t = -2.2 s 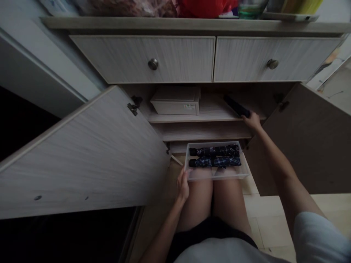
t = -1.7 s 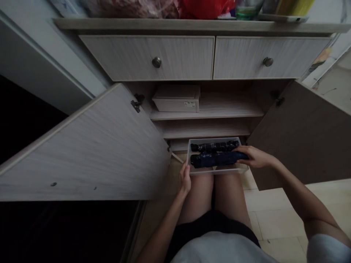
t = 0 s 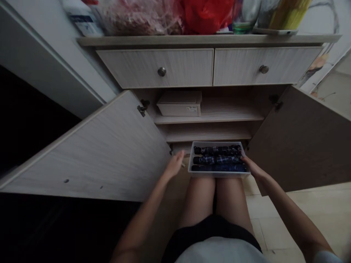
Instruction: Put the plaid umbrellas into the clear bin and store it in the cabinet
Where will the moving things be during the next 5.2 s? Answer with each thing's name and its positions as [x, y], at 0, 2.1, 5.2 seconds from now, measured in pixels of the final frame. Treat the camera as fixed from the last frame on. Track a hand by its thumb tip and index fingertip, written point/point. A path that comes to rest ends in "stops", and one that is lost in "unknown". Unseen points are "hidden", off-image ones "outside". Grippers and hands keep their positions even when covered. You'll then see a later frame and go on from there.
white plastic drawer case: [180, 104] [179, 115] [210, 151]
left hand: [184, 148]/[186, 150] [156, 120]/[158, 121] [183, 160]/[186, 158]

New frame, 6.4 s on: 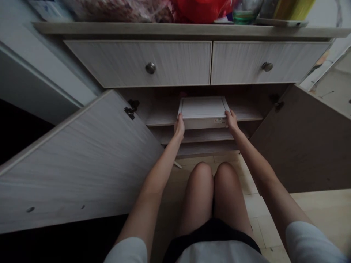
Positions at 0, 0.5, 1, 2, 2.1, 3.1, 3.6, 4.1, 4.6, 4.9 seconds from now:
white plastic drawer case: [203, 112] [204, 110] [203, 106] [202, 101] [202, 101] [203, 100] [203, 100] [203, 100] [203, 100] hidden
left wooden cabinet door: [92, 164] [92, 164] [92, 164] [92, 164] [92, 164] [92, 164] [109, 160] [123, 157] [166, 131] [170, 125]
right wooden cabinet door: [303, 144] [303, 144] [303, 144] [303, 144] [303, 144] [303, 144] [289, 139] [274, 134] [256, 128] [248, 124]
left hand: [179, 113]/[182, 116] [195, 125]/[194, 114] [196, 117]/[194, 106] [195, 106]/[194, 97] [195, 106]/[194, 96] unknown
right hand: [226, 108]/[224, 109] [215, 125]/[217, 112] [212, 117]/[215, 105] [211, 106]/[212, 96] [212, 106]/[212, 96] unknown

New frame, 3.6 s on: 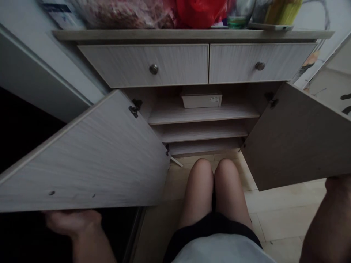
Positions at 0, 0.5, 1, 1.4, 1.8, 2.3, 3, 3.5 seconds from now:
left wooden cabinet door: [115, 155] [128, 152] [168, 127] [171, 122] [170, 119] [170, 120] stops
right wooden cabinet door: [282, 133] [268, 128] [251, 122] [244, 120] stops

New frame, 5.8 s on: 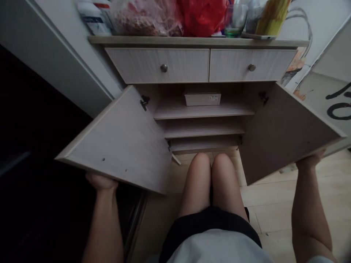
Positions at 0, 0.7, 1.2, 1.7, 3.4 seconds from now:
left wooden cabinet door: [125, 142] [116, 140] stops
left hand: [93, 160]/[108, 152] [163, 146]/[168, 141] [180, 114]/[180, 114] [186, 100]/[186, 103] unknown
right hand: [339, 143]/[310, 136] [232, 107]/[232, 106] [214, 93]/[216, 94] [223, 104]/[226, 106] [228, 97]/[233, 100]

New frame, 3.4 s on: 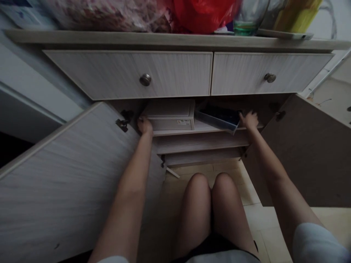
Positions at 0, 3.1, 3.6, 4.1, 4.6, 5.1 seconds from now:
left wooden cabinet door: [81, 190] [81, 190] [81, 190] [106, 187] [169, 143] [168, 137]
right wooden cabinet door: [304, 156] [304, 156] [304, 156] [287, 155] [251, 136] [245, 131]
right hand: [234, 109]/[238, 111] [229, 121]/[227, 113] unknown

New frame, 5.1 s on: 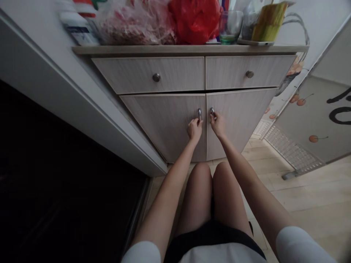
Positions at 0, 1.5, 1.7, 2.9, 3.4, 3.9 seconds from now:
left hand: [201, 121]/[201, 122] [202, 149]/[204, 148] [203, 159]/[206, 160] [195, 106]/[204, 116] [198, 108]/[199, 114] [200, 118]/[202, 122]
right hand: [211, 114]/[209, 115] [213, 147]/[212, 149] [215, 158]/[214, 161] [218, 103]/[211, 116] [212, 106]/[211, 112] [213, 114]/[212, 121]

